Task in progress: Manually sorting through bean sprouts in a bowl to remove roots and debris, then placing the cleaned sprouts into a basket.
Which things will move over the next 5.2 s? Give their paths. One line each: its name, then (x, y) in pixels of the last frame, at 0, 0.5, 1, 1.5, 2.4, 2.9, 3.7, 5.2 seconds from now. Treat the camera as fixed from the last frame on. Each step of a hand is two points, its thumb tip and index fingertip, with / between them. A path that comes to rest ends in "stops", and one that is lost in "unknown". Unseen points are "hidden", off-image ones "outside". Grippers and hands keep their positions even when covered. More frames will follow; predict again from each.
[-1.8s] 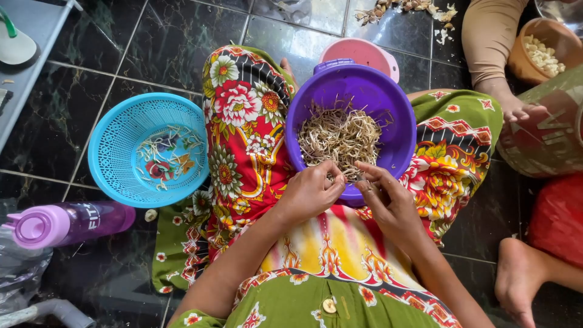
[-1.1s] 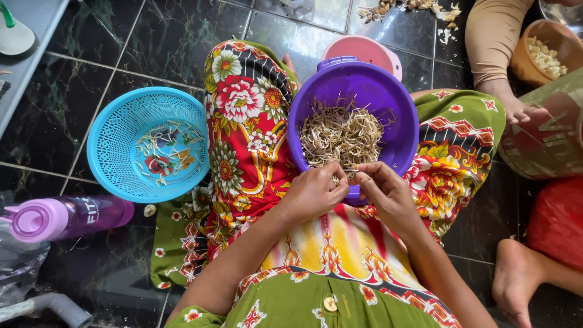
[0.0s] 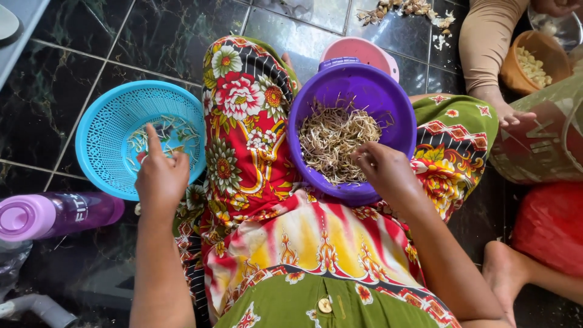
small knife: hidden (365, 152) (394, 160) (390, 171) (397, 166) (380, 176) hidden hidden
bean sprout: hidden (345, 150) (366, 163) (362, 174) (363, 163) (365, 169) (356, 174) (235, 135)
left hand: (169, 155)/(142, 127) (296, 147)/(300, 120) (358, 178)/(361, 157) (355, 178)/(355, 174) (355, 172)/(357, 167) (354, 172)/(358, 173) (349, 176)/(351, 175) (227, 137)/(235, 133)
right hand: (359, 164)/(357, 157) (349, 158)/(348, 150) (376, 168)/(375, 160) (369, 179)/(367, 174) (372, 167)/(372, 158) (360, 178)/(364, 172) (374, 183)/(365, 162) (372, 181)/(370, 170)

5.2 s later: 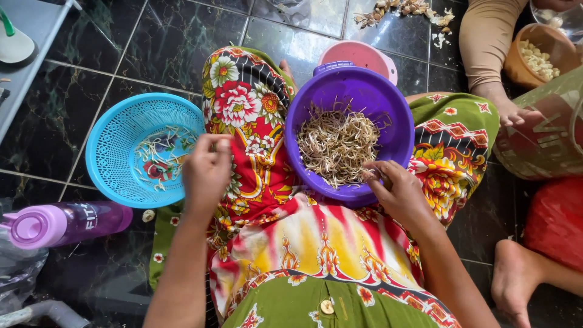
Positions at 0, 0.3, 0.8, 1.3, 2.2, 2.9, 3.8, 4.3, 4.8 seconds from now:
small knife: hidden hidden hidden (365, 146) (389, 171) hidden hidden hidden hidden
bean sprout: (228, 139) (175, 145) hidden hidden hidden hidden hidden hidden hidden
bean sprout: hidden hidden hidden (335, 146) (362, 166) (359, 174) (354, 176) (255, 153) hidden
left hand: (220, 141)/(228, 138) (173, 153)/(174, 141) (169, 158)/(136, 135) (259, 147)/(256, 122) (352, 175)/(356, 173) (349, 176)/(347, 176) (346, 182)/(343, 179) (259, 156)/(254, 171) (177, 165)/(156, 146)
right hand: (366, 179)/(364, 169) (338, 169)/(337, 161) (312, 158)/(314, 156) (338, 148)/(338, 140) (368, 169)/(365, 164) (372, 183)/(364, 160) (366, 170)/(359, 171) (370, 180)/(366, 168) (346, 181)/(344, 174)

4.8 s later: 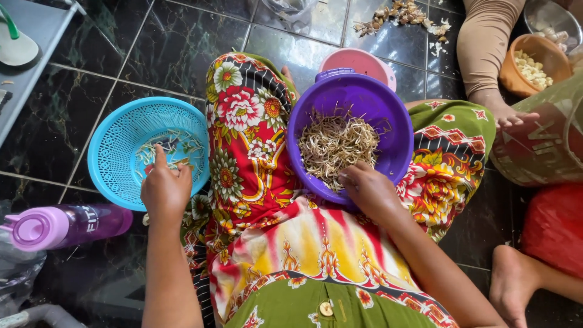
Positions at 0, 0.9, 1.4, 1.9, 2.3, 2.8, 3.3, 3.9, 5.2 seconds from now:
small knife: hidden (358, 160) (364, 163) (370, 165) (386, 168) hidden hidden hidden hidden
bean sprout: hidden hidden hidden (344, 165) (354, 168) (355, 160) (354, 159) (351, 163) (355, 170)
left hand: (180, 169)/(160, 150) (190, 161)/(166, 140) (212, 154)/(193, 128) (325, 171)/(327, 156) (346, 176)/(345, 170) (338, 169)/(335, 166) (336, 166)/(332, 165) (336, 171)/(333, 169) (338, 175)/(334, 174)
right hand: (345, 184)/(344, 177) (352, 169)/(352, 159) (318, 167)/(319, 165) (352, 171)/(349, 163) (368, 172)/(361, 167) (386, 151)/(373, 144) (378, 161)/(362, 152) (374, 157)/(360, 157) (351, 175)/(345, 167)

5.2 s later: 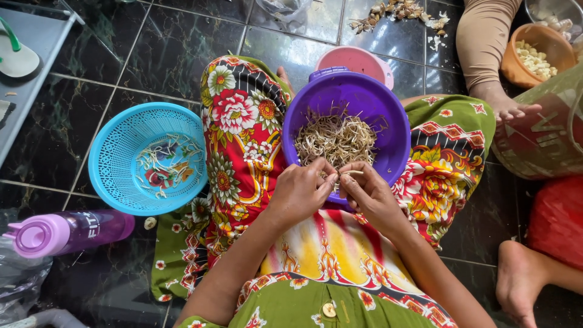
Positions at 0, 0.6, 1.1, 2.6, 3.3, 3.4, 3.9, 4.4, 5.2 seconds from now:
small knife: hidden hidden hidden hidden hidden hidden (378, 127) (320, 138) (357, 158)
left hand: (332, 179)/(329, 178) (332, 182)/(330, 178) (331, 181)/(328, 181) (313, 168)/(309, 167) (310, 168)/(309, 165) (309, 167)/(307, 165) (307, 166)/(307, 161) (309, 173)/(307, 170) (325, 174)/(325, 168)
right hand: (346, 178)/(341, 170) (342, 176)/(341, 175) (209, 146)/(211, 127) (345, 188)/(332, 156) (319, 162)/(315, 146) (325, 158)/(320, 143) (369, 140)/(377, 120) (326, 147)/(325, 141) (352, 170)/(351, 163)

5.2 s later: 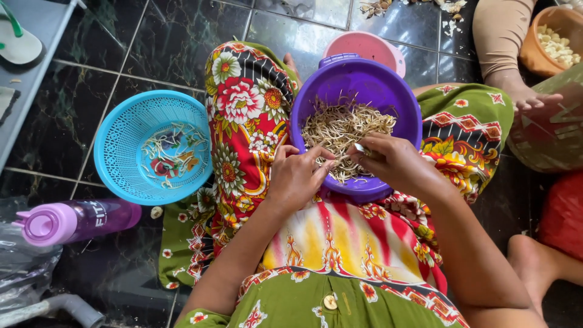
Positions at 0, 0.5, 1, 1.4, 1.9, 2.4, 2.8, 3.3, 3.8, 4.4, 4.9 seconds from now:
small knife: (364, 150) (359, 150) hidden hidden hidden (382, 163) (372, 163) (386, 157) (343, 132) (336, 138) (368, 147)
bean sprout: (343, 158) (338, 159) (340, 158) (344, 161) (345, 165) (334, 163) (338, 162) (330, 163) (274, 156) (172, 155) hidden
left hand: (330, 166)/(330, 160) (336, 166)/(336, 162) (335, 163)/(334, 161) (337, 165)/(336, 163) (336, 169)/(336, 166) (333, 163)/(334, 161) (335, 163)/(334, 161) (332, 162)/(332, 161) (276, 155)/(280, 153) (167, 152)/(169, 151) (176, 151)/(159, 123)
right hand: (359, 163)/(358, 155) (347, 158)/(348, 151) (366, 166)/(348, 152) (354, 173)/(344, 153) (350, 171)/(344, 162) (366, 169)/(366, 159) (351, 168)/(352, 164) (363, 163)/(370, 161) (350, 139)/(347, 131) (343, 147)/(344, 141) (352, 156)/(352, 149)

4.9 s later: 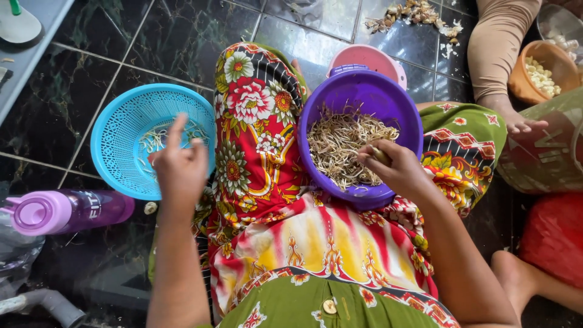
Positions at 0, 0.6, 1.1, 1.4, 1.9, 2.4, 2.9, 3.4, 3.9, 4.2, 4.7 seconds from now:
small knife: (379, 155) (418, 188) (413, 188) hidden hidden hidden hidden hidden hidden (377, 124) (343, 141)
bean sprout: (359, 157) (383, 176) (389, 173) (381, 175) (379, 181) (379, 180) (374, 181) (367, 181) (320, 162) (245, 148) (195, 146)
left hand: (192, 141)/(178, 112) (379, 177)/(381, 170) (377, 178)/(381, 177) (371, 178)/(372, 177) (370, 183)/(370, 179) (367, 183)/(367, 180) (370, 185)/(368, 182) (362, 184)/(360, 182) (319, 166)/(319, 166) (240, 146)/(245, 148) (191, 146)/(191, 147)
right hand: (362, 163)/(362, 156) (385, 180)/(388, 173) (381, 184)/(386, 171) (410, 189)/(387, 167) (396, 185)/(388, 175) (387, 190)/(380, 172) (389, 182)/(378, 176) (381, 175)/(371, 177) (371, 177)/(371, 152) (372, 134)/(380, 131) (354, 149)/(352, 148)

